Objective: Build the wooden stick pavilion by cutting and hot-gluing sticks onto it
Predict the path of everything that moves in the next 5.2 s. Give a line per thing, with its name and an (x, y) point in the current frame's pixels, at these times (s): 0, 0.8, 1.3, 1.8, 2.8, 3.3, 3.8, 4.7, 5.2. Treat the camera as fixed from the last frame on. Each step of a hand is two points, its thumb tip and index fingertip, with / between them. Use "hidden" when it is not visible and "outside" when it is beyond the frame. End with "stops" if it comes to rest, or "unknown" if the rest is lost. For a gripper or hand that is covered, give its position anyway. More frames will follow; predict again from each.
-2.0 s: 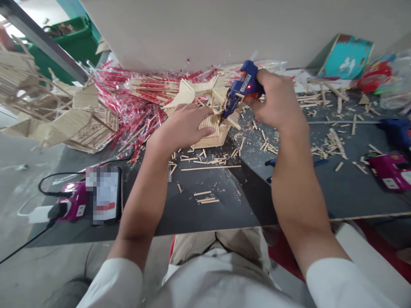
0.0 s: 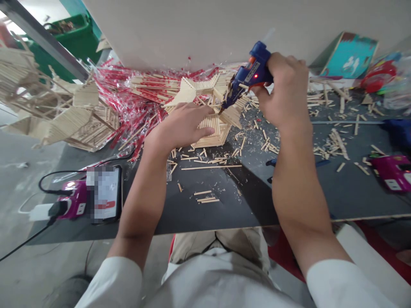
blue hot glue gun with orange trigger: (250, 73) (305, 83) (296, 104) (285, 130) stops
left hand: (213, 128)/(213, 113) (213, 127)/(215, 113) (212, 128)/(215, 114) (213, 128)/(215, 114) (212, 129)/(214, 112) (212, 129)/(215, 113) (212, 129)/(215, 112) (212, 130)/(216, 113) (215, 117)/(215, 109)
right hand: (255, 89)/(252, 74) (283, 105)/(308, 102) (237, 91)/(232, 98) (220, 108)/(219, 111) (286, 55)/(284, 49) unknown

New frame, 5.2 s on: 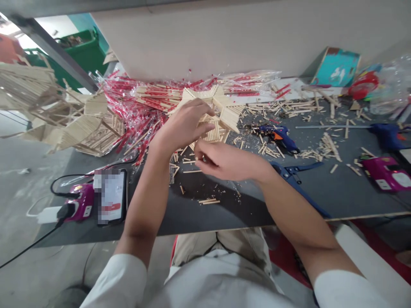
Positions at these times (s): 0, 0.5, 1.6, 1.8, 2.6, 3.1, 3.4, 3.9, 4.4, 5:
left hand: (214, 124)/(215, 117) (223, 135)/(223, 136) (205, 105)/(209, 100) (209, 112)/(213, 110) (213, 119)/(213, 122) (212, 120)/(214, 124) (212, 120)/(213, 124) (221, 124)/(219, 123) stops
right hand: (198, 164)/(201, 164) (220, 137)/(222, 140) (222, 136)/(222, 146) (224, 133)/(223, 146) (220, 131)/(223, 145) stops

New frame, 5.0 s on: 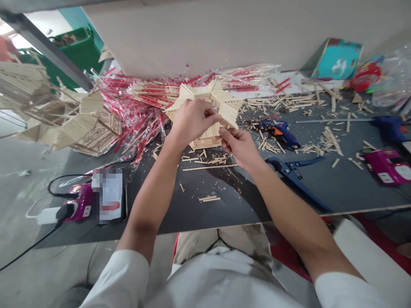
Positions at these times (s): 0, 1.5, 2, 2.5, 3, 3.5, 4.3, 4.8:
blue hot glue gun with orange trigger: (278, 129) hidden (285, 118) (268, 104) (241, 82) (238, 86) (238, 84) (246, 73)
left hand: (219, 117)/(215, 118) (168, 91)/(165, 93) (155, 99)/(162, 101) (157, 112)/(159, 110) (155, 109)/(161, 109) (168, 110)/(176, 108) (177, 112)/(179, 104) (179, 114)/(179, 110)

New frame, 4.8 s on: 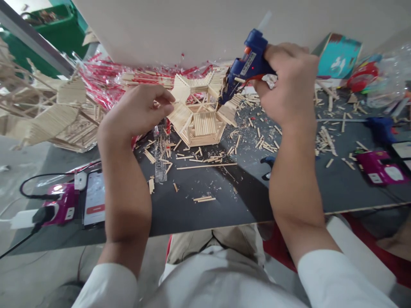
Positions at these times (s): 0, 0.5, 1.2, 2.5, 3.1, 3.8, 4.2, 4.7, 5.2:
blue hot glue gun with orange trigger: (247, 63) (245, 66) (249, 62) (268, 124) stops
short wooden stick: (202, 198) (202, 198) (202, 198) (200, 195) (200, 182) (206, 153) (210, 145) (214, 140) (218, 136)
left hand: (173, 108)/(173, 104) (172, 109)/(173, 106) (173, 109)/(173, 107) (171, 110)/(174, 107) (168, 100)/(175, 102) (202, 137)/(204, 138) (205, 144)/(201, 151) (195, 128)/(202, 135) (211, 129)/(218, 132)
right hand: (253, 82)/(250, 52) (249, 82)/(247, 51) (253, 76)/(253, 43) (206, 193)/(208, 194) (206, 181)/(204, 184) (206, 154)/(209, 153) (211, 150)/(211, 150) (225, 148)/(224, 146) (219, 143)/(214, 152)

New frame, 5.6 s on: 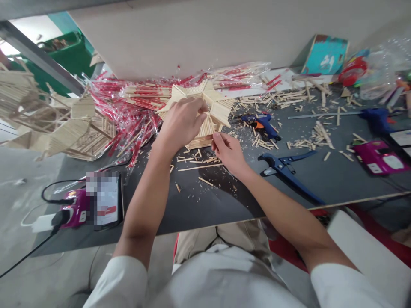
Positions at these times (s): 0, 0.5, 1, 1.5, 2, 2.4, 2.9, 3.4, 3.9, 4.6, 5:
left hand: (203, 114)/(207, 112) (204, 116)/(210, 117) (208, 112)/(210, 116) (208, 111)/(206, 119) (210, 116)/(209, 118) (208, 113)/(207, 119) (205, 109)/(203, 116) (208, 113)/(208, 117) (210, 112)/(208, 118) (173, 86)/(179, 95) (120, 56)/(140, 86)
right hand: (213, 132)/(207, 142) (212, 124)/(209, 144) (211, 125)/(209, 143) (211, 125)/(212, 144) (212, 126)/(212, 143) (212, 127)/(210, 144) (213, 131)/(211, 144) (213, 128)/(214, 143) (214, 128)/(213, 143) (216, 139)/(216, 147) (215, 143)/(215, 149)

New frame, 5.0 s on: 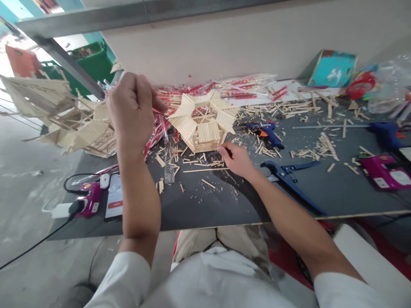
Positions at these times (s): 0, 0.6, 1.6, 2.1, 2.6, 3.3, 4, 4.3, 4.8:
long thin wooden stick: (211, 169) (211, 171) (210, 158) (219, 150) (213, 154) (226, 157) (224, 159) (222, 154) (239, 133)
left hand: (146, 75)/(157, 96) (167, 144)/(174, 151) (184, 153)/(189, 159) (188, 155)/(195, 156) (202, 163)/(198, 165) (228, 143)/(230, 153) (234, 155)/(226, 162) (230, 152)/(220, 159) (234, 162)/(237, 147)
right hand: (219, 148)/(219, 154) (218, 168)/(221, 168) (230, 157)/(225, 161) (220, 162)/(222, 164) (211, 169)/(216, 171) (221, 170)/(223, 174) (233, 144)/(234, 144) (223, 144)/(233, 142) (271, 117)/(277, 118)

